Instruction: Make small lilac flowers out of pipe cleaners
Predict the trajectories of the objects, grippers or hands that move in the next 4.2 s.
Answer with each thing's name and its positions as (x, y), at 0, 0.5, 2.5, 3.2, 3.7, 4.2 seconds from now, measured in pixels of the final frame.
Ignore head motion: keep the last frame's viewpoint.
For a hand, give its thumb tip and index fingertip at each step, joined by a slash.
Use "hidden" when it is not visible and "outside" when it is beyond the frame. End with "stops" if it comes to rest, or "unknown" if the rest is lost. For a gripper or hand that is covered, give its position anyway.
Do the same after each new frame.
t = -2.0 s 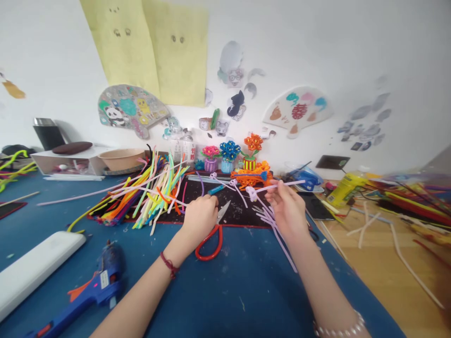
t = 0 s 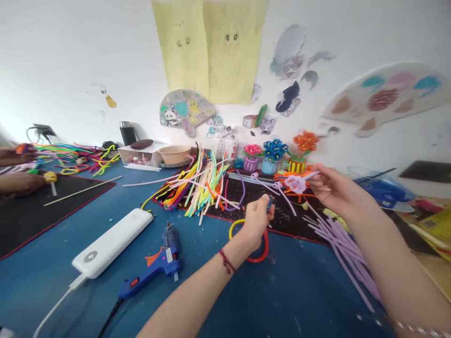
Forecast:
lilac pipe cleaner flower: (298, 183) (293, 184) (306, 185) (330, 199) (331, 230) (315, 203)
left hand: (270, 191)/(274, 212) (269, 189)/(272, 207) (286, 202)/(280, 226) (292, 209)/(280, 229) (295, 214)/(281, 232) (276, 195)/(267, 215)
right hand: (315, 167)/(318, 169) (309, 166)/(314, 169) (311, 173)/(320, 173) (329, 169)/(331, 176) (333, 180)/(331, 196) (337, 169)/(329, 179)

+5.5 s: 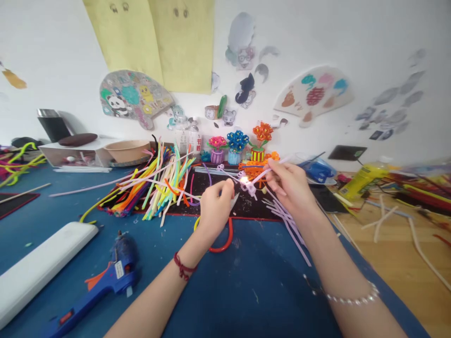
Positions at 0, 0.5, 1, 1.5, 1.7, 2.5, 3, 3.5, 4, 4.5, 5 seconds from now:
lilac pipe cleaner flower: (252, 183) (267, 173) (279, 175) (276, 178) (269, 176) (254, 174) (280, 168) (260, 151) (239, 173) (242, 178) (234, 175)
lilac pipe cleaner flower: (245, 177) (245, 177) (245, 177) (245, 177) (245, 177) (245, 177) (245, 177) (245, 177) (245, 177) (245, 177) (224, 173)
left hand: (228, 181)/(228, 201) (230, 176)/(234, 198) (238, 186)/(236, 208) (235, 185)/(234, 206) (230, 186)/(230, 204) (242, 188)/(240, 208) (228, 199)/(225, 201) (225, 201)/(230, 203) (233, 212)/(236, 217) (213, 202)/(217, 205) (215, 201)/(219, 204)
right hand: (266, 157)/(267, 170) (274, 158)/(281, 162) (273, 163)/(283, 162) (274, 162)/(279, 163) (275, 157)/(280, 161) (275, 158)/(276, 168) (278, 164)/(291, 165) (262, 167)/(261, 157) (253, 186)/(239, 176) (241, 185)/(246, 184) (234, 181)/(237, 182)

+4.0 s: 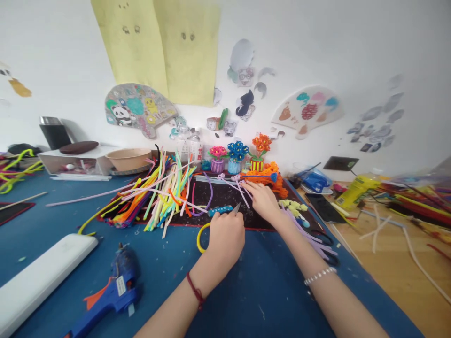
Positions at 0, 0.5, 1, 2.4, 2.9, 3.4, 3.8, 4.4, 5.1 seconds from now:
lilac pipe cleaner flower: (240, 183) (242, 187) (234, 185) (277, 234) (276, 237) (275, 228) (274, 211) (270, 211) (265, 215)
lilac pipe cleaner flower: (235, 181) (235, 181) (228, 184) (274, 207) (271, 209) (271, 198) (267, 191) (256, 196) (247, 198)
lilac pipe cleaner flower: (223, 178) (223, 178) (223, 178) (243, 206) (239, 210) (233, 200) (235, 194) (241, 201) (230, 188)
left hand: (236, 223)/(239, 228) (216, 213)/(219, 215) (218, 212)/(221, 215) (240, 207)/(240, 212) (240, 208)/(247, 202) (239, 203)/(238, 202) (238, 202)/(235, 207) (241, 204)/(238, 211) (237, 198)/(235, 220)
right hand: (254, 196)/(240, 186) (242, 195)/(246, 193) (235, 190)/(237, 191) (258, 204)/(252, 202) (255, 206)/(249, 208) (255, 202)/(251, 201) (254, 198)/(255, 202) (246, 203)/(244, 202) (240, 210)/(234, 199)

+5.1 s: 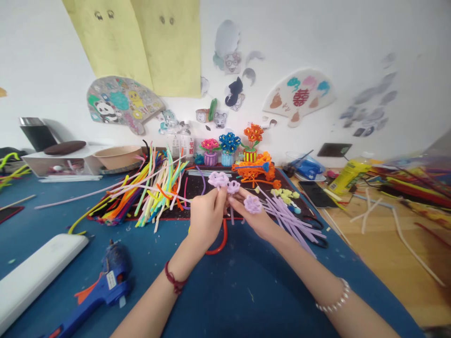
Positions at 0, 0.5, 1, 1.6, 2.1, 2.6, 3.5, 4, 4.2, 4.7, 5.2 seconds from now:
lilac pipe cleaner flower: (253, 204) (256, 203) (260, 189) (223, 182) stops
lilac pipe cleaner flower: (233, 188) (238, 190) (247, 181) (228, 180) stops
lilac pipe cleaner flower: (218, 179) (227, 189) (238, 177) (217, 180) stops
bunch of lilac pipe cleaners: (287, 219) (287, 219) (287, 219) (287, 219) (287, 219) (287, 218) (282, 219) (228, 183) (223, 190) (245, 200) (245, 218)
left hand: (225, 190)/(224, 211) (228, 202)/(222, 209) (237, 206)/(223, 214) (226, 206)/(221, 217) (222, 209)/(218, 217) (224, 209)/(219, 217) (223, 211)/(221, 220) (230, 189)/(225, 187) (225, 187)/(223, 193) (221, 182)/(223, 187) (231, 193)/(234, 200)
right hand: (227, 200)/(222, 190) (228, 197)/(225, 194) (235, 183)/(235, 188) (253, 178)/(254, 170) (278, 220)/(278, 214) (277, 216)/(279, 219) (275, 202)/(279, 209) (230, 190)/(222, 179) (227, 197)/(224, 179) (244, 195)/(242, 201) (256, 225)/(259, 225)

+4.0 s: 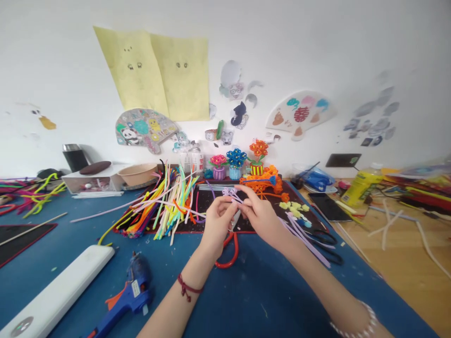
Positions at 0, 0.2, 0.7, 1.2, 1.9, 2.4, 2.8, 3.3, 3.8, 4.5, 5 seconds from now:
bunch of lilac pipe cleaners: (240, 201) (237, 206) (250, 214) (251, 228) (258, 237) (256, 237) (256, 233) (257, 236) (265, 225) (268, 224) (262, 228)
left hand: (240, 203)/(236, 201) (236, 201)/(234, 206) (232, 196)/(234, 201) (242, 206)/(245, 213) (253, 214)/(250, 227) (250, 214)/(247, 224) (248, 214)/(243, 222) (249, 216)/(245, 225) (256, 243)/(249, 253) (252, 217)/(250, 223) (255, 224)/(254, 228)
right hand: (240, 203)/(233, 193) (238, 210)/(234, 193) (253, 207)/(252, 214) (267, 238)/(270, 238) (250, 215)/(251, 221) (248, 216)/(247, 219) (248, 216)/(246, 222) (245, 232)/(250, 237) (256, 219)/(260, 225) (256, 216)/(260, 225) (251, 219)/(259, 229)

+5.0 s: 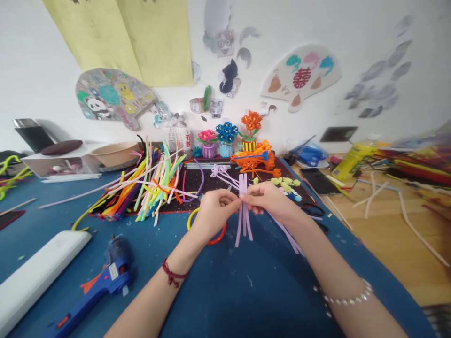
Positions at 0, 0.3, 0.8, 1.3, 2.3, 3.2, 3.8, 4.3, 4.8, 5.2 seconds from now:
bunch of lilac pipe cleaners: (244, 207) (245, 209) (240, 219) (240, 219) (234, 214) (232, 203) (238, 204) (246, 212) (250, 221) (250, 222)
left hand: (241, 202)/(241, 206) (244, 203)/(236, 202) (246, 197)/(241, 204) (245, 196)/(239, 205) (236, 190)/(230, 199) (240, 197)/(236, 198) (242, 195)/(242, 195) (237, 202)/(247, 196) (242, 212)/(252, 204) (240, 211)/(250, 204)
right hand: (237, 197)/(246, 207) (237, 197)/(247, 206) (231, 211)/(238, 219) (231, 216)/(243, 222) (228, 218)/(234, 227) (234, 222)/(235, 232) (238, 221)/(241, 233) (241, 219)/(243, 230) (242, 220)/(246, 230) (246, 214)/(247, 230)

